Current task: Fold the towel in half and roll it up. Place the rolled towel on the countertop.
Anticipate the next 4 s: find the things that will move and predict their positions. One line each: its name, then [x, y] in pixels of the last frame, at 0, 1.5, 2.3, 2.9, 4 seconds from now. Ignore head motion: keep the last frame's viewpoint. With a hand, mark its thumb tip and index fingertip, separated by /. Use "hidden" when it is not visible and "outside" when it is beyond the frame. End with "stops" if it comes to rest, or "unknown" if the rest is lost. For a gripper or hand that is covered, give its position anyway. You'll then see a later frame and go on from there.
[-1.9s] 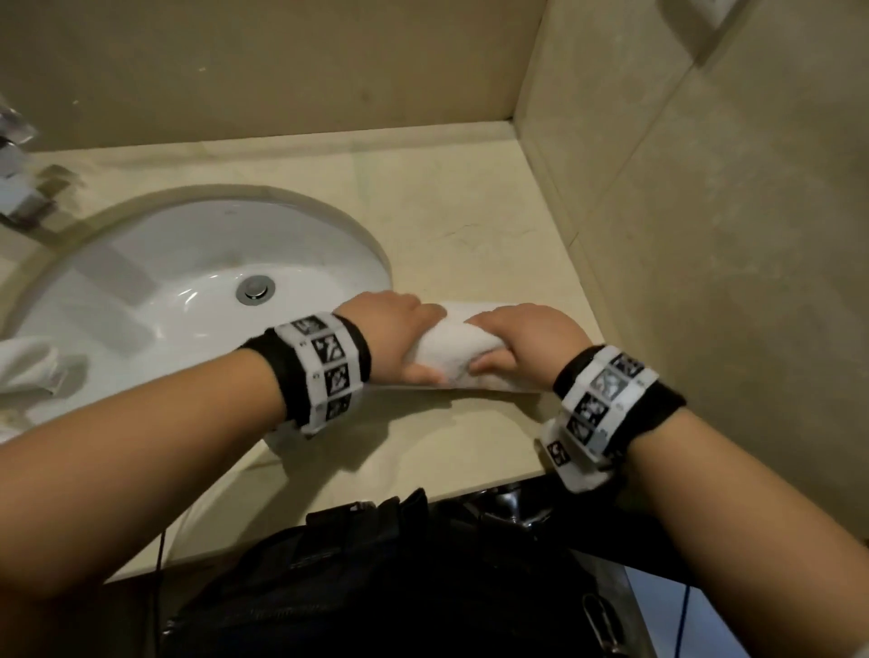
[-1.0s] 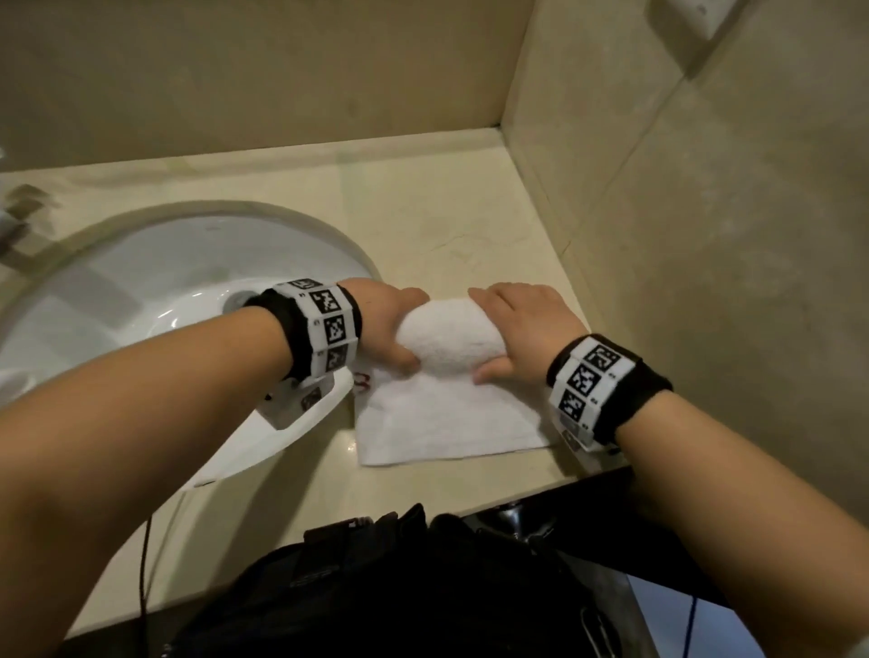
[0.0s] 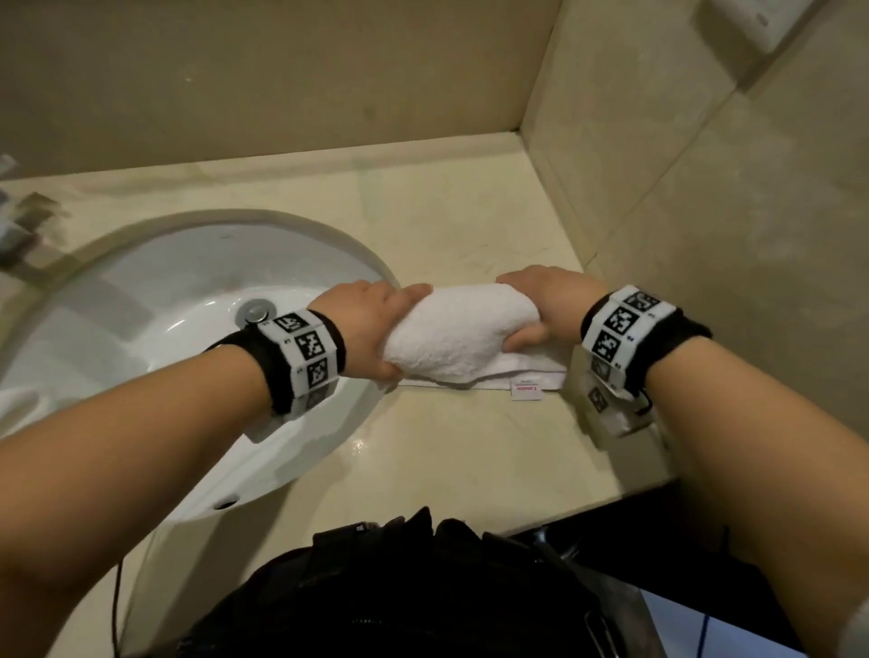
white hand towel, rolled: [459, 332] outside outside outside outside
white towel with red flower logo: hidden outside outside outside [570, 308]
left hand: [402, 381]/[429, 285] outside outside outside [466, 423]/[476, 377]
right hand: [498, 349]/[497, 299] outside outside outside unknown

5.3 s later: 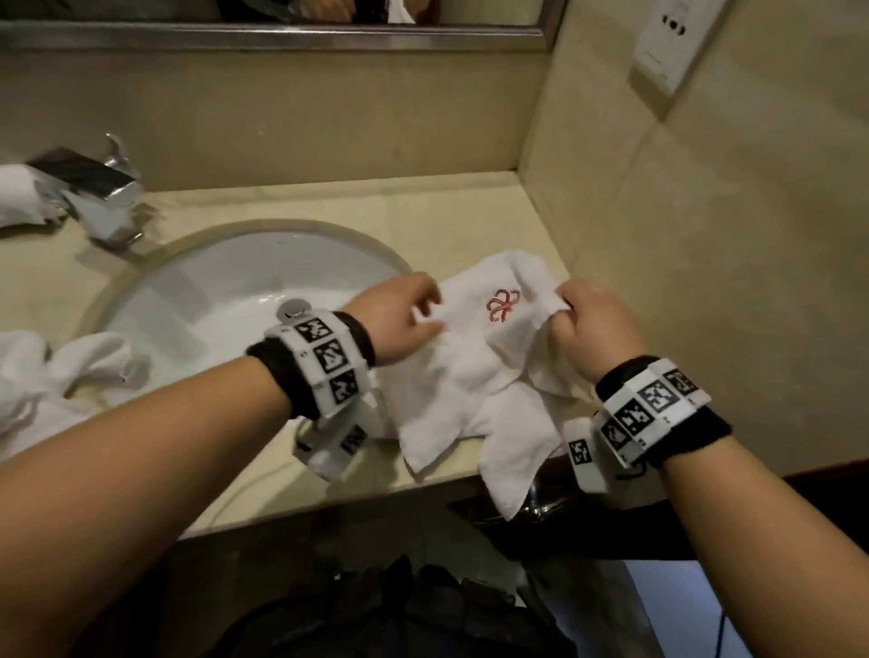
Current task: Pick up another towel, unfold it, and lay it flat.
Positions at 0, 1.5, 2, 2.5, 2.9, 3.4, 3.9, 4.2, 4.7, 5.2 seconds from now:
white towel with red flower logo: [486, 366] [446, 217] [429, 276] [430, 284] [434, 294] [458, 281] [443, 280] [443, 262] [458, 312] [478, 379]
left hand: [443, 320]/[437, 295] [235, 43]/[252, 47] [294, 188]/[294, 199] [355, 228]/[358, 232] [408, 427]/[410, 397] [398, 275]/[411, 273] [423, 419]/[430, 380] [445, 350]/[447, 345] [341, 382]/[358, 372] [340, 519]/[306, 536]
right hand: [556, 304]/[553, 302] outside [494, 173]/[504, 158] [484, 207]/[480, 213] [466, 460]/[472, 429] [629, 329]/[613, 314] [477, 399]/[478, 390] [462, 364]/[475, 348] [592, 389]/[560, 371] [639, 501]/[634, 516]

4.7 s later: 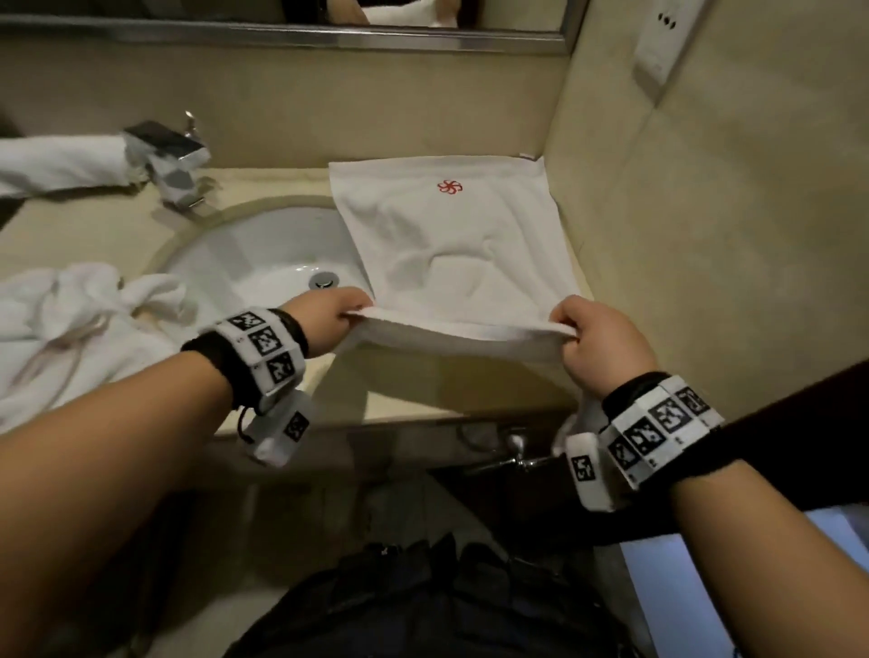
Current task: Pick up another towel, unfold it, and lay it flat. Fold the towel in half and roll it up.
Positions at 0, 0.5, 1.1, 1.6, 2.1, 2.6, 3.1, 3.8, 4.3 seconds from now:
white towel with red flower logo: [459, 265] [469, 318] [447, 312] [442, 311] [438, 297] [432, 305] [445, 302] [410, 285] [422, 285]
left hand: [352, 314]/[368, 311] [339, 424]/[309, 434] [298, 418]/[298, 416] [321, 249]/[310, 248] [320, 223]/[322, 223] [323, 226]/[311, 223] [331, 382]/[340, 371] [338, 359]/[354, 356] [354, 362]/[375, 352]
right hand: [573, 337]/[545, 320] [608, 440]/[599, 447] [594, 386]/[587, 374] [534, 250]/[530, 248] [537, 231]/[540, 233] [518, 229]/[522, 227] [561, 371]/[567, 373] [304, 402]/[329, 403] [396, 434]/[403, 413]

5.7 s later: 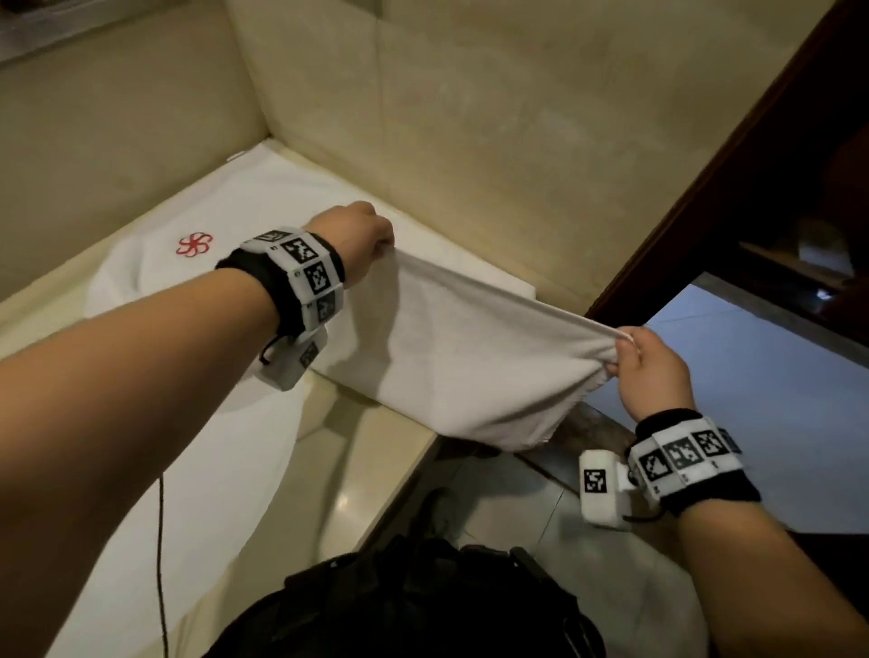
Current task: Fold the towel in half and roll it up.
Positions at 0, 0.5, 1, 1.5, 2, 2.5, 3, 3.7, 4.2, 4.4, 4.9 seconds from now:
white towel with red flower logo: [394, 312] [348, 292] [295, 272] [320, 272] [327, 273] [332, 280] [322, 279] [322, 281] [336, 285] [339, 283] [345, 286]
left hand: [380, 245]/[384, 241] [331, 263]/[336, 253] [115, 281]/[141, 265] [56, 144]/[51, 118] [205, 198]/[195, 214] [213, 217]/[191, 216] [156, 216]/[157, 226] [182, 217]/[163, 229] [199, 234]/[178, 240] [201, 221]/[182, 238] [269, 278]/[260, 278]
right hand: [623, 336]/[607, 337] [439, 270]/[434, 264] [283, 251]/[268, 237] [274, 138]/[289, 158] [324, 180]/[326, 184] [319, 179]/[330, 182] [301, 174]/[322, 177] [310, 171]/[322, 178] [340, 195]/[350, 199] [344, 192]/[355, 200] [350, 241]/[373, 249]

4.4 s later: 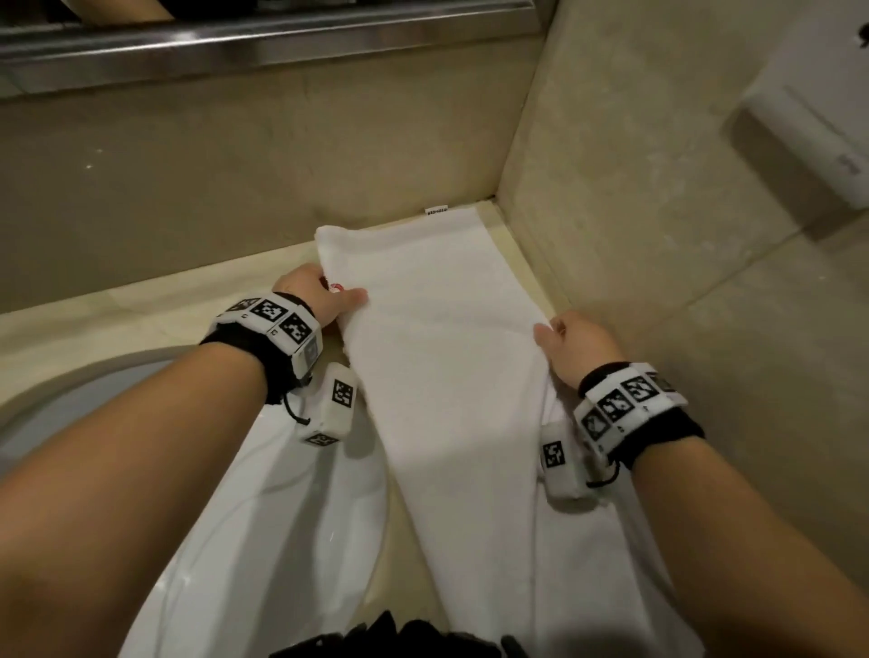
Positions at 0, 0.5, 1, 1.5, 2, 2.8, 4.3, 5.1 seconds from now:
white towel with red flower logo: [472, 421] [481, 459] [489, 467] [488, 472] [488, 525] [517, 567] [519, 590] [460, 410]
left hand: [367, 289]/[340, 291] [401, 410]/[391, 411] [411, 454]/[393, 462] [396, 479]/[381, 490] [444, 646]/[442, 649] outside outside [369, 361]/[346, 302]
right hand: [542, 324]/[549, 331] [520, 420]/[542, 444] [637, 467]/[635, 478] [600, 496]/[616, 477] [634, 605]/[630, 605] outside [545, 630]/[530, 609] [484, 304]/[482, 294]

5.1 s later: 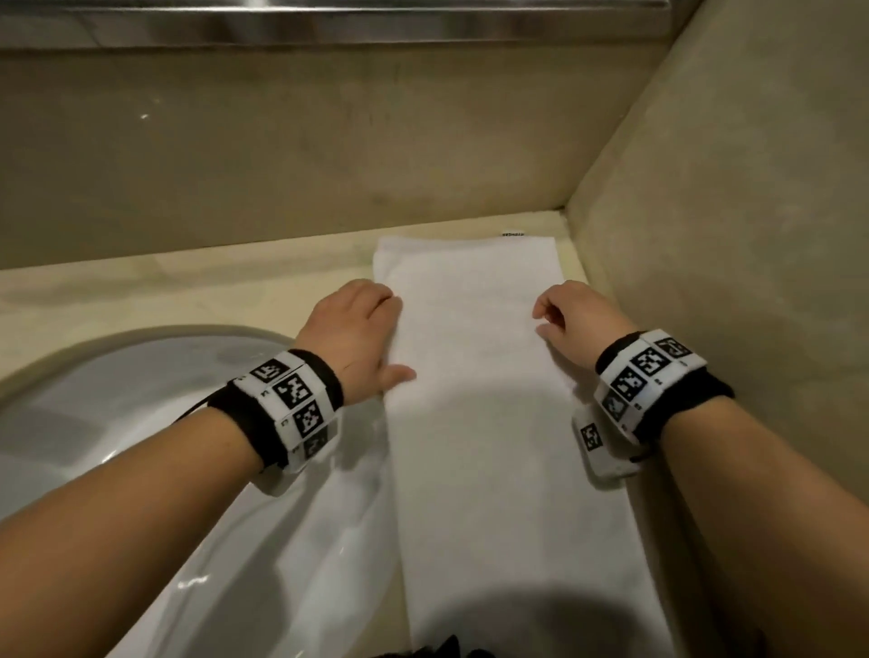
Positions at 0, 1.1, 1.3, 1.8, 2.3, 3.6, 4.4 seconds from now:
white towel with red flower logo: [496, 434] [502, 438] [493, 382] [490, 364] [499, 430] [532, 548] [511, 504]
left hand: [411, 369]/[394, 303] [368, 224]/[366, 207] [361, 178]/[354, 158] [381, 228]/[375, 216] [375, 321]/[365, 293] outside outside
right hand: [538, 326]/[537, 314] [559, 233]/[569, 221] [550, 159]/[556, 152] [540, 194]/[553, 170] [572, 258]/[592, 233] outside outside

